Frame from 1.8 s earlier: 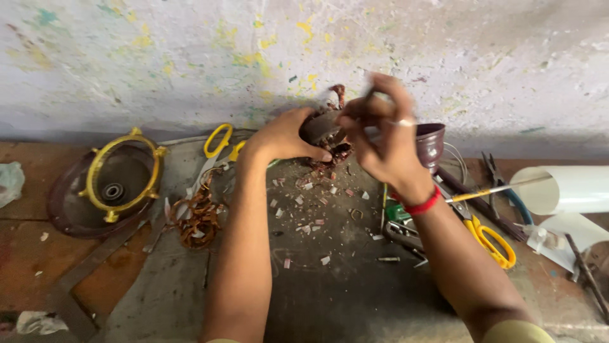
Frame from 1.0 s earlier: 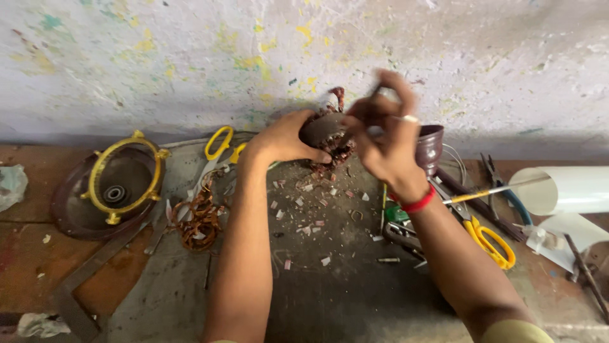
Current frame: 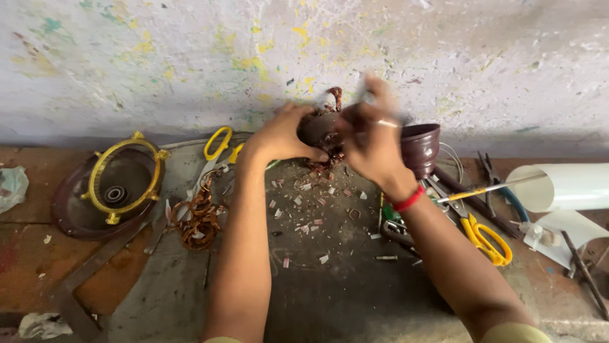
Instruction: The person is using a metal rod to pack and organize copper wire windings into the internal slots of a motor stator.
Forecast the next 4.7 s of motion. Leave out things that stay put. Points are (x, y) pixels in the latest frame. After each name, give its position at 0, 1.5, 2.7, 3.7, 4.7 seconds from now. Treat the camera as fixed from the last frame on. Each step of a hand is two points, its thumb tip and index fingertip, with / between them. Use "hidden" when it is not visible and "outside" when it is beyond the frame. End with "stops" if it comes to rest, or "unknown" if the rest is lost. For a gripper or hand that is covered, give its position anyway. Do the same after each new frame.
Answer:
metal rod: (352, 110) (400, 100) (374, 114) (352, 111) (340, 106)
right hand: (357, 119)/(370, 89) (379, 108)/(449, 68) (356, 124)/(395, 96) (348, 116)/(362, 83) (339, 121)/(358, 84)

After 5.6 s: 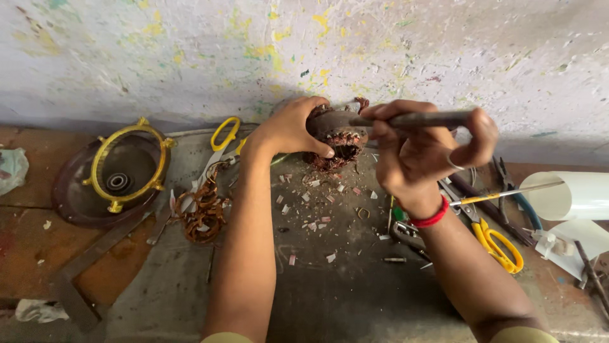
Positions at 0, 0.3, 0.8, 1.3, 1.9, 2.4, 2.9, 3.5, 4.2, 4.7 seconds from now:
metal rod: (411, 119) (356, 112) (386, 105) (415, 117) (481, 113) (441, 103) (357, 108) (364, 122) (383, 128) (358, 124)
right hand: (359, 122)/(392, 89) (348, 130)/(359, 82) (382, 99)/(411, 60) (414, 104)/(456, 85) (598, 74)/(571, 73) (437, 91)/(508, 64) (342, 126)/(373, 73) (354, 133)/(395, 104) (366, 134)/(415, 129) (352, 129)/(382, 99)

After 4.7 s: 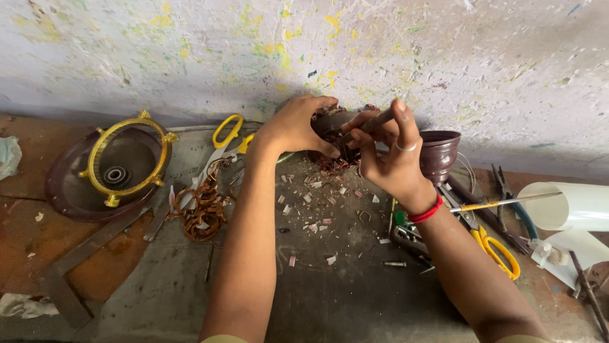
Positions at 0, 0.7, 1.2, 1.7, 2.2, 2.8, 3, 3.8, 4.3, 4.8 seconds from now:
motor stator with copper windings: (335, 133) (340, 128) (345, 133) (349, 133) (344, 132) (350, 133) (340, 131) (350, 136) (344, 132) (352, 135)
metal rod: (369, 126) (369, 125) (389, 119) (483, 166) (383, 119) (487, 182) (383, 118) (468, 171) (364, 128) (560, 148)
left hand: (334, 157)/(334, 102) (337, 154)/(339, 100) (338, 155)/(339, 102) (338, 153)/(341, 101) (341, 152)/(343, 101) (340, 150)/(343, 100) (340, 154)/(343, 105) (338, 151)/(340, 99) (335, 160)/(346, 106) (329, 165)/(331, 109)
right hand: (360, 131)/(398, 101) (360, 141)/(380, 110) (372, 124)/(429, 106) (376, 142)/(395, 121) (368, 130)/(407, 100) (369, 143)/(383, 116) (369, 123)/(412, 97) (388, 148)/(391, 125) (359, 136)/(377, 108) (538, 142)/(566, 136)

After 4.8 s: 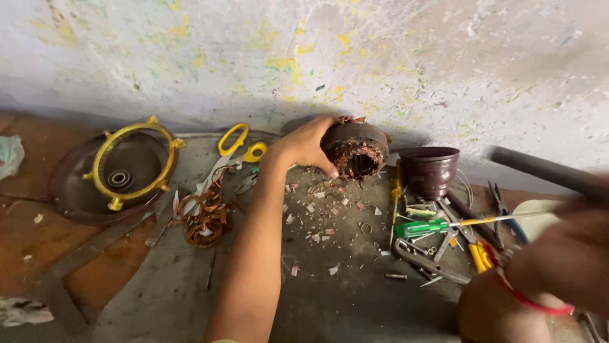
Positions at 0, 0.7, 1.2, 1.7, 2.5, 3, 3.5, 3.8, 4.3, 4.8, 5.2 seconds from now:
motor stator with copper windings: (355, 149) (357, 150) (365, 162) (361, 162) (350, 158) stops
metal rod: (552, 171) outside (487, 139) (419, 124) (391, 132) (465, 168) (382, 136) (415, 140) (365, 146) (409, 143) (396, 165)
left hand: (333, 176)/(336, 123) (334, 180)/(340, 122) (351, 163)/(349, 138) (352, 163)/(350, 144) (335, 154)/(336, 132) (339, 154)/(335, 133) (342, 158)/(339, 139) stops
right hand: (532, 165)/(557, 161) (587, 182)/outside (453, 131)/(555, 113) (404, 129)/(456, 96) (382, 136)/(401, 101) (442, 160)/(441, 156) (384, 139)/(400, 104) (389, 145)/(400, 108) (382, 152)/(373, 120) (399, 152)/(409, 132) (399, 143)/(410, 123)

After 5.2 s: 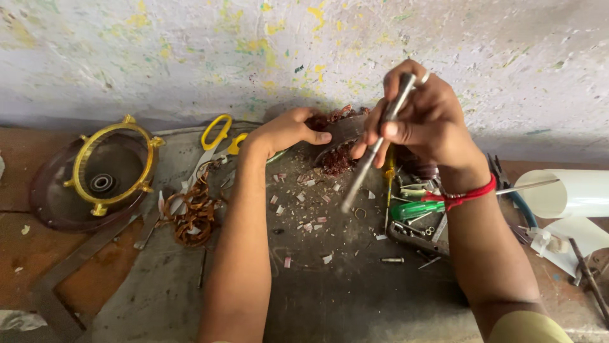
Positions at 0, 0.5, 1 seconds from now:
metal rod: (377, 143) (369, 120) (380, 129)
right hand: (378, 119)/(387, 95) (366, 112)/(370, 87) (376, 97)/(381, 74)

